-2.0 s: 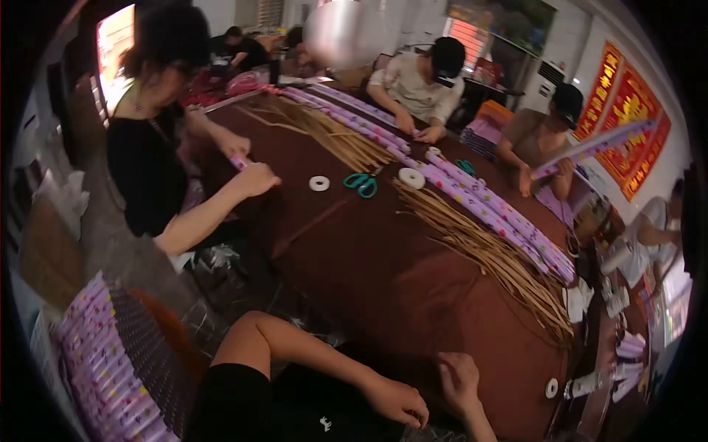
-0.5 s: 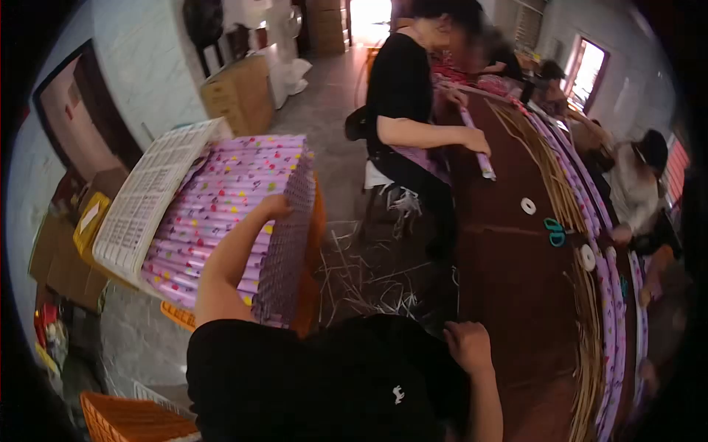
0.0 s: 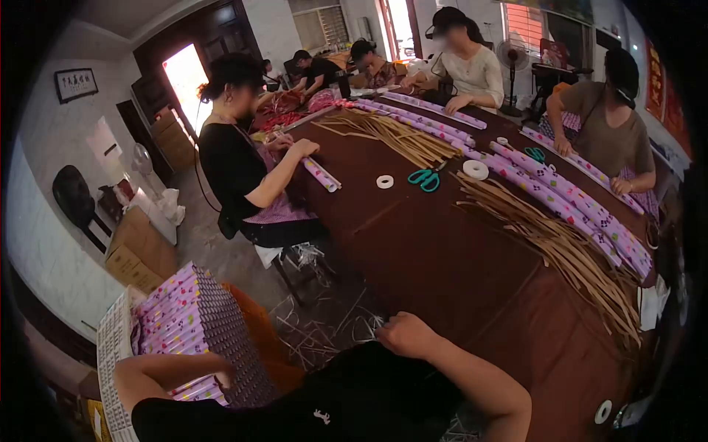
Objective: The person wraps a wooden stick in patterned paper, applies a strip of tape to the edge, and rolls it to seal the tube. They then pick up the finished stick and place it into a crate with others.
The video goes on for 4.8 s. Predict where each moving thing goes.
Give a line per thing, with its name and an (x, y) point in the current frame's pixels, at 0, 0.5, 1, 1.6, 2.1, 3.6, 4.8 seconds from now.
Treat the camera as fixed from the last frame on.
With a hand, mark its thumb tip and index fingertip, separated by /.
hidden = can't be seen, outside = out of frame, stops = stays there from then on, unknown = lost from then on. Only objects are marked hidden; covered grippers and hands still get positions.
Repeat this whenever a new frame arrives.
purple patterned paper roll: hidden hidden hidden (228, 303) (357, 212) (485, 242) (533, 356)
left hand: (235, 383)/(237, 369) (216, 386)/(221, 375) (261, 348)/(261, 352) (338, 376)/(343, 373) (341, 382)/(349, 383) (490, 308)/(502, 305) (426, 308)/(441, 296)
right hand: (380, 339)/(387, 337) (381, 342)/(383, 337) (381, 341)/(388, 338) (374, 326)/(371, 321) (349, 291)/(329, 282) (460, 261)/(453, 251) (455, 309)/(463, 298)

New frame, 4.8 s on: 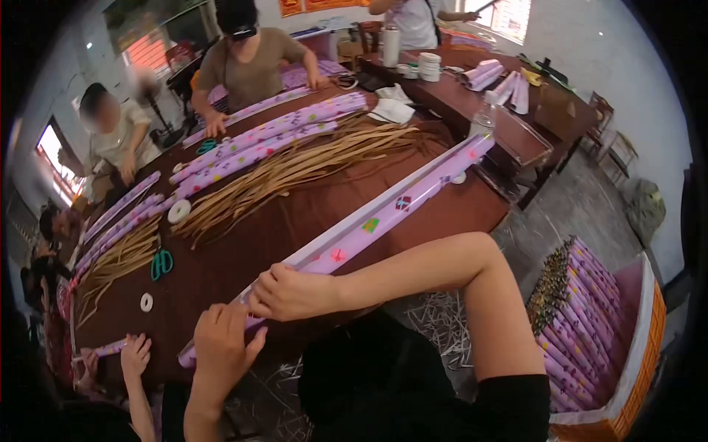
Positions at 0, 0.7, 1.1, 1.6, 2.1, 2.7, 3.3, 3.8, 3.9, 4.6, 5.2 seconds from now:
purple patterned paper roll: (348, 241) (377, 256) (368, 262) (368, 266) (376, 257) (369, 260) (308, 293) (317, 292) stops
white double-sided tape roll: (458, 177) (458, 177) (449, 172) (340, 217) (254, 295) (254, 294) (255, 310) (261, 313) (261, 310) (277, 302) hidden
left hand: (257, 330)/(247, 312) (307, 314)/(301, 296) (308, 311)/(302, 290) (315, 312)/(310, 288) (316, 310)/(312, 286) (318, 311)/(311, 288) (248, 319)/(238, 311) (237, 331)/(228, 329) (235, 330)/(224, 328) (222, 326)/(209, 326) (221, 323)/(207, 322)
right hand: (271, 302)/(263, 291) (340, 299)/(341, 275) (435, 185)/(447, 176) (348, 202)/(340, 215) (246, 289)/(247, 300) (252, 288)/(265, 302) (266, 318)/(263, 313) (270, 324)/(266, 310) (266, 323)/(261, 305) (271, 314)/(266, 310) (270, 308)/(265, 303)

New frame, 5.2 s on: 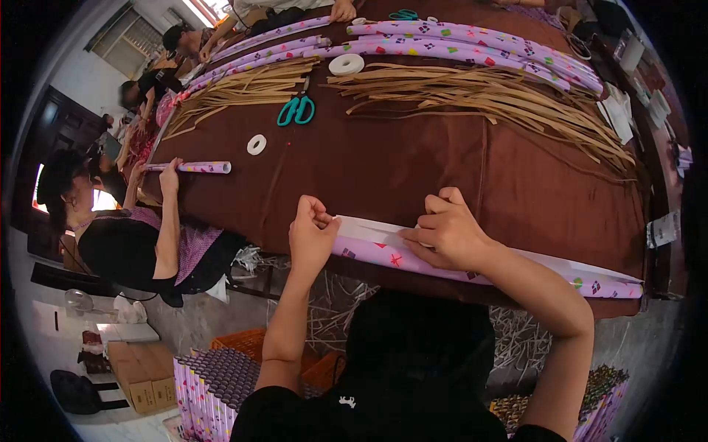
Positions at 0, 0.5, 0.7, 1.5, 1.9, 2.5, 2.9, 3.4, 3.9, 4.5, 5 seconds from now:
purple patterned paper roll: (473, 271) (475, 269) (475, 268) (481, 265) (472, 262) (486, 267) (491, 268) (469, 267) (481, 268) (495, 274) (501, 274)
white double-sided tape roll: hidden hidden hidden hidden (487, 237) (544, 254) (541, 253) (510, 251) (507, 252) (602, 277) (595, 271)
left hand: (337, 219)/(322, 211) (336, 218)/(322, 208) (336, 219)/(324, 210) (395, 255)/(395, 235) stops
right hand: (412, 248)/(410, 238) (413, 243)/(408, 235) (413, 243)/(409, 235) (412, 243)/(409, 232) (473, 248)/(482, 229) (530, 251)/(546, 243) (527, 248)/(543, 237) (498, 245)/(513, 233) (495, 249)/(511, 238) (586, 271)/(604, 264) (581, 264)/(601, 255)

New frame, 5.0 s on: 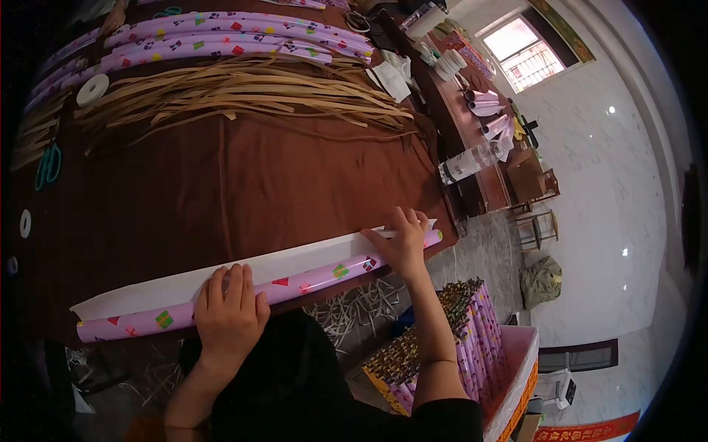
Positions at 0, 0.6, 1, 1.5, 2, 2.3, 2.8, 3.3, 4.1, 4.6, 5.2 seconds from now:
purple patterned paper roll: (277, 280) (262, 279) (262, 278) (267, 281) (273, 277) (272, 277) (265, 275) (255, 263) (267, 267) (265, 268) (259, 267)
white double-sided tape roll: (386, 233) (352, 233) (351, 234) (426, 228) (423, 218) (423, 218) (417, 217) hidden hidden hidden hidden
left hand: (257, 295)/(242, 270) (245, 294)/(225, 270) (337, 260)/(326, 247) (335, 259)/(324, 241) (338, 261)/(324, 243) (338, 261)/(323, 244) (346, 258)/(330, 247) (404, 219)/(402, 210) (417, 220)/(414, 215) stops
right hand: (366, 232)/(387, 216) (337, 232)/(359, 218) (341, 232)/(359, 217) (419, 229)/(432, 219) (414, 219)/(429, 213) (411, 217)/(425, 211) (409, 217)/(426, 208) (412, 216)/(421, 207) (426, 225)/(427, 220) (425, 227)/(430, 226) (425, 229)/(430, 227)

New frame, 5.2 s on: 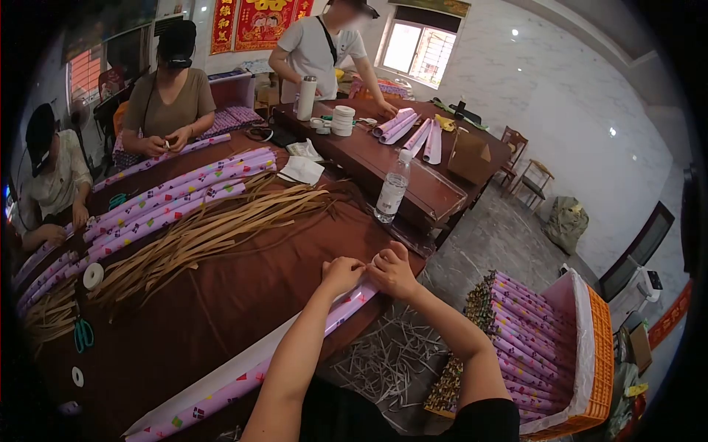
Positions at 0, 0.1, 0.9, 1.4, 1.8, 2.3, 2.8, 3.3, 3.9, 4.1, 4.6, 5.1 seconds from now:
purple patterned paper roll: (260, 361) (260, 359) (262, 359) (258, 361) (257, 363) (263, 354) (255, 345) (253, 346) (244, 359) stops
white double-sided tape roll: hidden hidden (380, 242) (349, 230) (351, 235) stops
left hand: (364, 269)/(362, 268) (364, 269)/(362, 268) (362, 270)/(359, 271) (359, 271)/(356, 273) (350, 252)/(343, 263) (371, 330)/(359, 316) (214, 398)/(191, 378) (216, 398)/(195, 379) (204, 398)/(194, 385) (203, 399)/(192, 386) (154, 400)/(149, 400) (140, 398)/(123, 384)
right hand: (371, 273)/(373, 269) (372, 273)/(373, 269) (375, 255)/(372, 248) (341, 234)/(349, 213) (353, 286)/(356, 279) (344, 325)/(335, 308) (357, 303)/(353, 286) (325, 332)/(313, 311) (157, 384)/(155, 381) (148, 398)/(142, 390) stops

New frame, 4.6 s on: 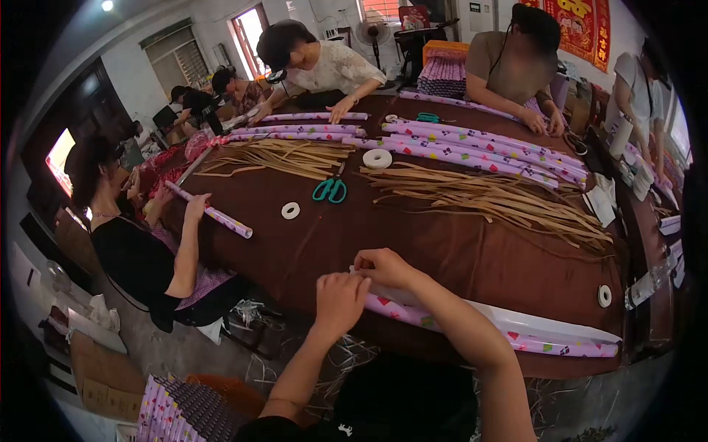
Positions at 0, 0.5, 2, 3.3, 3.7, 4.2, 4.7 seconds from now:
white tape backing strip: hidden hidden hidden (369, 261) (376, 261) (422, 245) (608, 271)
left hand: (369, 285)/(361, 280) (348, 271)/(344, 250) (346, 273)/(331, 242) (347, 265)/(335, 242) (349, 252)/(336, 238) (454, 340)/(453, 323) (459, 339)/(455, 320)
right hand: (358, 274)/(358, 268) (362, 274)/(361, 271) (355, 275)/(359, 271) (368, 253)/(374, 252) (375, 246)/(380, 247) (419, 203)/(418, 210) unknown

